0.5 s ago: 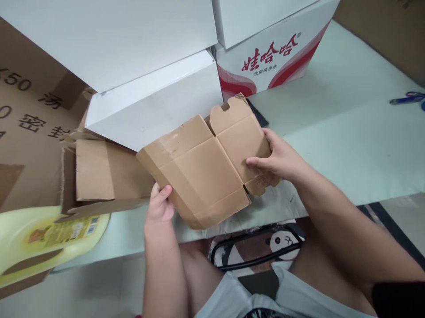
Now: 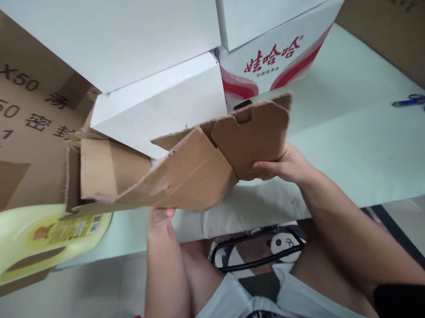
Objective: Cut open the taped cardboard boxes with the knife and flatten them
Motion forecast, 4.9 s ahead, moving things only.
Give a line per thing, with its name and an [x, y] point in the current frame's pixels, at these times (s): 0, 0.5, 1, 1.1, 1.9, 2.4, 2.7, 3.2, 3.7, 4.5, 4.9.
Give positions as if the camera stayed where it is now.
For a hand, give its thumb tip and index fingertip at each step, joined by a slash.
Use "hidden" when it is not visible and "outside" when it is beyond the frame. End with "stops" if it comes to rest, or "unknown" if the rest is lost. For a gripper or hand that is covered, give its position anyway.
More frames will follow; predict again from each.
small brown cardboard box: [206, 159] [212, 180] [234, 220] [239, 224] [220, 151] [193, 171] [183, 123] [197, 126] [206, 163] [255, 121] outside
right hand: [250, 167]/[256, 170] [264, 181]/[249, 156] [254, 182]/[239, 178] [255, 183]/[239, 180] [261, 168]/[276, 170] [247, 168]/[242, 168] [261, 166]/[240, 140] [232, 162]/[248, 132] [250, 161]/[246, 131] [307, 137]/[316, 115] outside

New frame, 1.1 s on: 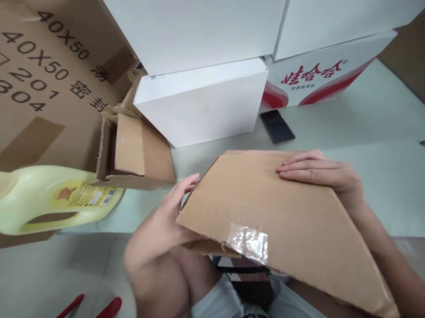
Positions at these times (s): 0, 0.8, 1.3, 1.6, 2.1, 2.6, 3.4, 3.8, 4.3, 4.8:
small brown cardboard box: [272, 221] [267, 148] [222, 164] [220, 117] [235, 122] [235, 159] [302, 128] outside outside outside
left hand: [205, 227]/[198, 175] [149, 228]/[158, 168] [185, 169]/[174, 161] [187, 160]/[175, 153] [216, 167]/[213, 163] [207, 167]/[202, 165] [248, 176]/[248, 178] [235, 186]/[223, 188] [246, 189]/[228, 191] [241, 187]/[224, 191]
right hand: [296, 185]/[279, 179] [302, 172]/[310, 178] [281, 171]/[271, 171] [303, 171]/[278, 143] [262, 163]/[278, 138] [283, 165]/[280, 137] [361, 151]/[365, 134] outside outside outside

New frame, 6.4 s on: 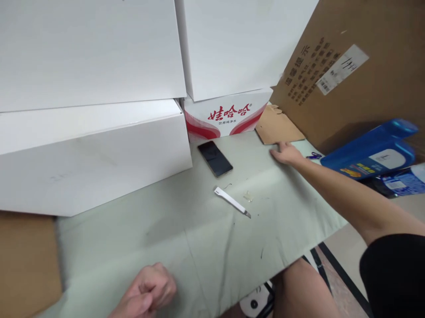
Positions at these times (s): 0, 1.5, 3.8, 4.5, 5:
small brown cardboard box: [28, 263] [49, 222] [149, 250] [175, 317] [152, 272]
left hand: [149, 289]/[146, 308] [145, 310]/outside unknown
right hand: [271, 150]/[274, 145] outside unknown

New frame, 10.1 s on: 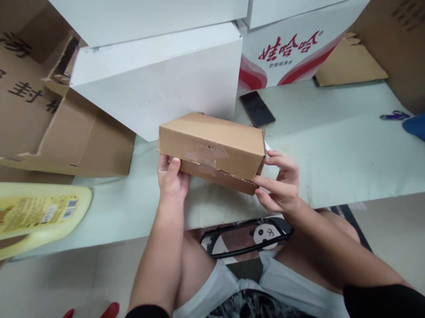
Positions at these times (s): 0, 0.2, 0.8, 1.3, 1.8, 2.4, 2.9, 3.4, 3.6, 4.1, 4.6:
small brown cardboard box: [212, 152] [211, 150] [209, 151] [207, 154] [210, 157] [210, 156] [219, 158] [222, 157] [224, 160] [223, 164] [223, 170]
left hand: [175, 157]/[172, 145] [164, 154]/[171, 145] [165, 153]/[170, 143] [162, 152]/[171, 146] [160, 154]/[168, 150] [168, 157]/[169, 153] [187, 167]/[167, 147] [189, 161]/[183, 156] [194, 169]/[186, 159] [190, 167]/[182, 164] [174, 163]/[175, 160]
right hand: [254, 189]/[248, 184] [245, 189]/[244, 186] [238, 190]/[237, 187] [236, 198]/[226, 195] [238, 206]/[229, 201] [246, 195]/[241, 196] [265, 152]/[266, 141] [270, 150]/[274, 131] [269, 149]/[268, 136] [272, 148]/[268, 136] [285, 147]/[279, 142]

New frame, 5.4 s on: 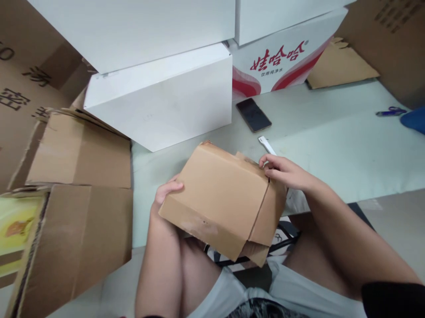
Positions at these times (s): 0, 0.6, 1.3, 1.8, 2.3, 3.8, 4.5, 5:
small brown cardboard box: [224, 201] [226, 195] [227, 194] [229, 197] [229, 199] [218, 191] [214, 167] [215, 162]
left hand: [185, 183]/[193, 178] [183, 183]/[193, 179] [186, 184]/[196, 179] [187, 184]/[199, 174] [190, 184]/[201, 173] [152, 173]/[177, 169] [178, 168]/[176, 164] [178, 167]/[175, 162]
right hand: [265, 173]/[260, 169] [272, 168]/[268, 157] [273, 169]/[268, 159] [268, 165]/[266, 160] [267, 166]/[264, 162] [258, 170]/[255, 164] [255, 174]/[259, 184] [267, 158]/[259, 170]

